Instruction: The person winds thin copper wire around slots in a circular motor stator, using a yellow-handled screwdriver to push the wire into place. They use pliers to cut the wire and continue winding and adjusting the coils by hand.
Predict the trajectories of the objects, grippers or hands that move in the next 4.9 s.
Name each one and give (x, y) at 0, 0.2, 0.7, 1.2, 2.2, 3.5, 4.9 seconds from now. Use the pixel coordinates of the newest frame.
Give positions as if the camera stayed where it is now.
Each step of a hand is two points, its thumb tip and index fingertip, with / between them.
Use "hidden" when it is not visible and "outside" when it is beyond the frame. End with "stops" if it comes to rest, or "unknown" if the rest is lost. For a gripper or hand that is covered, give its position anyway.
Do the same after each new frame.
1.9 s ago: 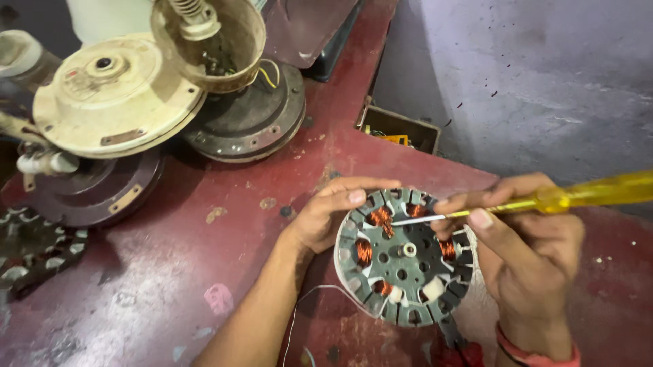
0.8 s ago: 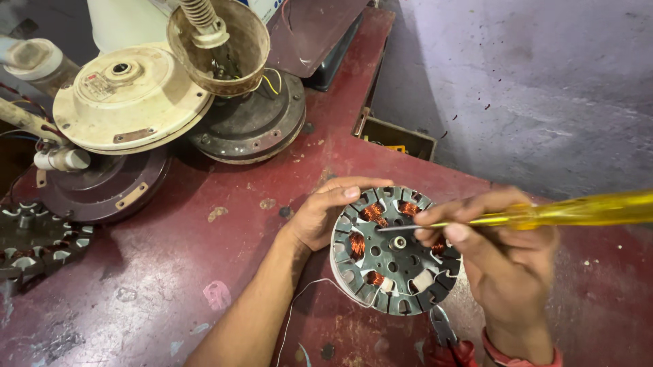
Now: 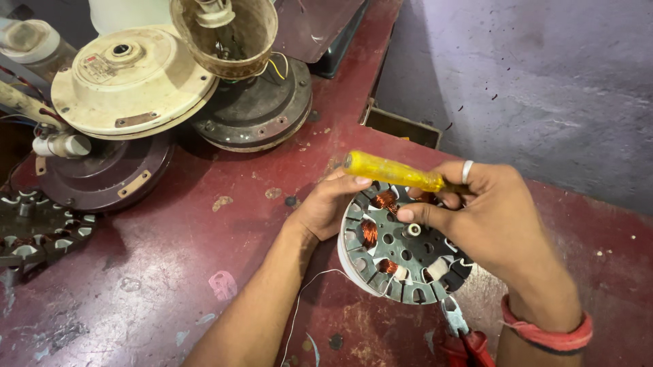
yellow-handled screwdriver: (423, 180) (422, 184) (413, 196) (410, 188) (409, 211) (518, 152) (514, 169)
thin copper wire: (394, 208) (395, 207) hidden hidden hidden (394, 200) (394, 190)
left hand: (364, 178)/(388, 171) (367, 180)/(388, 169) (367, 176)/(402, 175) (359, 186)/(389, 173) (369, 178)/(405, 175) (377, 181)/(407, 177) (396, 181)/(399, 179)
right hand: (404, 217)/(415, 197) (405, 210)/(419, 205) (407, 211)/(409, 203) (406, 205)/(412, 201) (404, 233)/(406, 218) (456, 178)/(452, 173) (506, 190)/(508, 203)

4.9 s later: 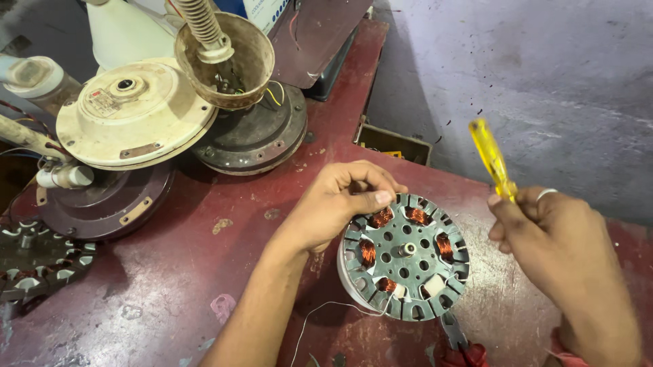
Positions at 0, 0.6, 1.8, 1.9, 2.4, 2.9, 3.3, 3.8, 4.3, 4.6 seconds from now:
yellow-handled screwdriver: (502, 181) (484, 285) hidden hidden hidden hidden hidden hidden hidden hidden
thin copper wire: (389, 207) (386, 203) (393, 209) (394, 210) (395, 220) (395, 212) (396, 208) (397, 204) (403, 209) (399, 211)
left hand: (391, 198)/(393, 195) (382, 195)/(380, 203) (386, 206)/(368, 191) (386, 205)/(370, 192) (377, 204)/(357, 188) (384, 208)/(393, 192) (389, 204)/(375, 193) (389, 201)/(386, 179) (394, 207)/(389, 193) (381, 192)/(374, 170)
right hand: (496, 202)/(498, 215) (467, 220)/(467, 205) (401, 216)/(401, 206) (401, 218)/(401, 208) (412, 224)/(412, 222) (413, 226)/(411, 209) (408, 215)/(410, 205) (409, 217)/(405, 199) (413, 219)/(411, 210) (412, 220)/(407, 215)

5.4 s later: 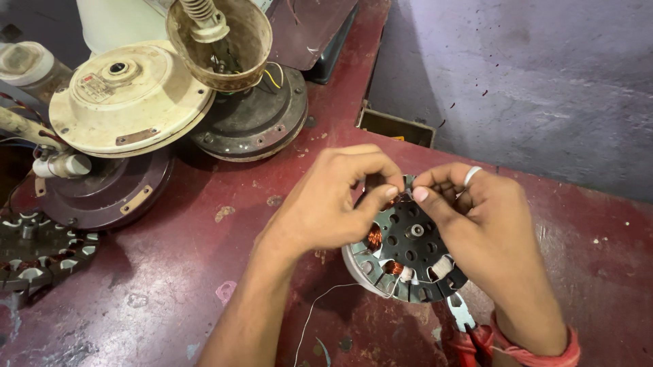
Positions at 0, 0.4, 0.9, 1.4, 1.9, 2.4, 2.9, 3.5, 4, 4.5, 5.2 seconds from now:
thin copper wire: (405, 193) (403, 195) (389, 205) (391, 208) (395, 202) (396, 209) (385, 218) (389, 215) (391, 207) (394, 198) (395, 195)
left hand: (393, 193)/(395, 184) (391, 188)/(388, 181) (364, 224)/(377, 217) (378, 228)/(371, 222) (377, 193)/(382, 184) (384, 193)/(379, 197) (365, 216)/(363, 223) (370, 230)/(373, 208) (378, 204)/(380, 199) (376, 204)/(380, 199) (388, 191)/(381, 201)
right hand: (418, 196)/(415, 191) (420, 211)/(417, 202) (408, 189)/(408, 189) (405, 210)/(401, 202) (414, 208)/(414, 205) (416, 216)/(416, 212) (403, 237)/(404, 221) (413, 221)/(413, 217) (399, 223)/(400, 202) (408, 196)/(404, 199) (411, 204)/(405, 188)

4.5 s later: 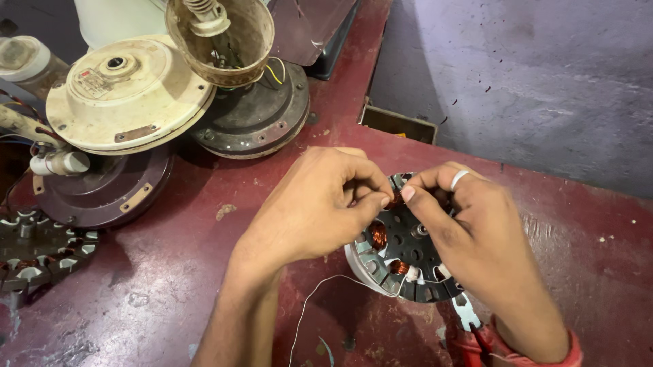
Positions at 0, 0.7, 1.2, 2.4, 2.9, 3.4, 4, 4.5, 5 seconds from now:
left hand: (379, 202)/(383, 196) (391, 189)/(384, 199) (398, 191)/(383, 203) (383, 196)/(396, 186) (395, 184)/(381, 193) (387, 195)/(385, 189) (378, 195)/(391, 184) (378, 189)/(382, 178) (382, 201)/(386, 191)
right hand: (411, 194)/(407, 196) (414, 202)/(408, 185) (420, 197)/(418, 184) (413, 194)/(416, 194) (401, 209)/(404, 189) (402, 209)/(404, 196) (401, 203)/(404, 198) stops

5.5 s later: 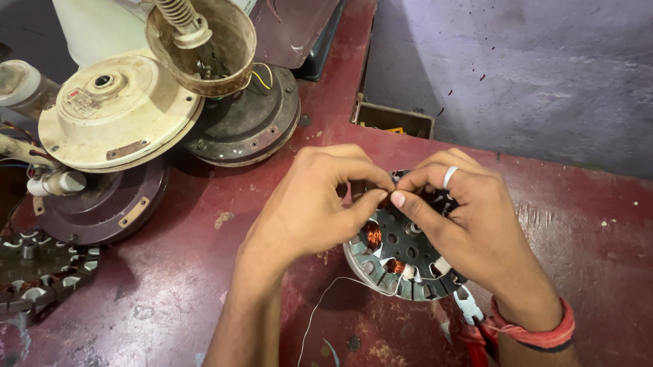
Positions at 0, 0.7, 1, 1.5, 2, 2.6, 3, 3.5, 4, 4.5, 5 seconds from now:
thin copper wire: (392, 193) (396, 186) (396, 190) (403, 190) (403, 186) stops
left hand: (377, 197)/(391, 183) (388, 191)/(388, 169) (391, 189)/(378, 161) (396, 187)/(370, 158) (391, 182)/(364, 159) (385, 178)/(386, 167) (396, 186)/(396, 183) (397, 188)/(398, 183) (394, 193)/(395, 188) (393, 191)/(391, 188) (394, 191)/(389, 190)
right hand: (400, 199)/(405, 192) (409, 202)/(406, 182) (407, 195)/(410, 183) (418, 187)/(420, 184) (414, 184)/(416, 191) (437, 188)/(432, 180) (416, 200)/(416, 184) (417, 197)/(416, 182) (431, 190)/(428, 173) (415, 198)/(413, 176) (420, 192)/(419, 177)

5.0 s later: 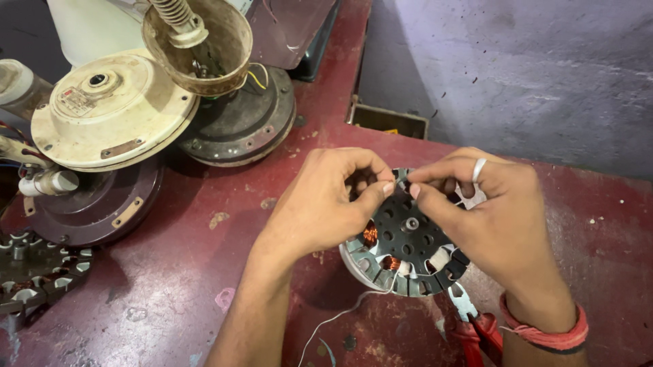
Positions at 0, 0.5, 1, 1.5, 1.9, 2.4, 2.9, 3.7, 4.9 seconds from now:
thin copper wire: (402, 183) (396, 187) (395, 188) (401, 183) (400, 185) (402, 185) (397, 184) (394, 184) (405, 199)
left hand: (388, 190)/(384, 189) (388, 192)/(383, 189) (388, 193)/(383, 191) (392, 192)/(384, 188) (391, 195)/(386, 191) (386, 191)/(386, 188) (384, 189)/(388, 179) (364, 183)/(372, 179) (392, 207)/(389, 196)
right hand: (415, 191)/(413, 176) (403, 196)/(401, 187) (401, 197)/(403, 188) (417, 186)/(413, 177) (409, 191)/(414, 185) (473, 155)/(471, 158) (413, 183)/(410, 179) (410, 186)/(407, 186) (416, 201)/(418, 193)

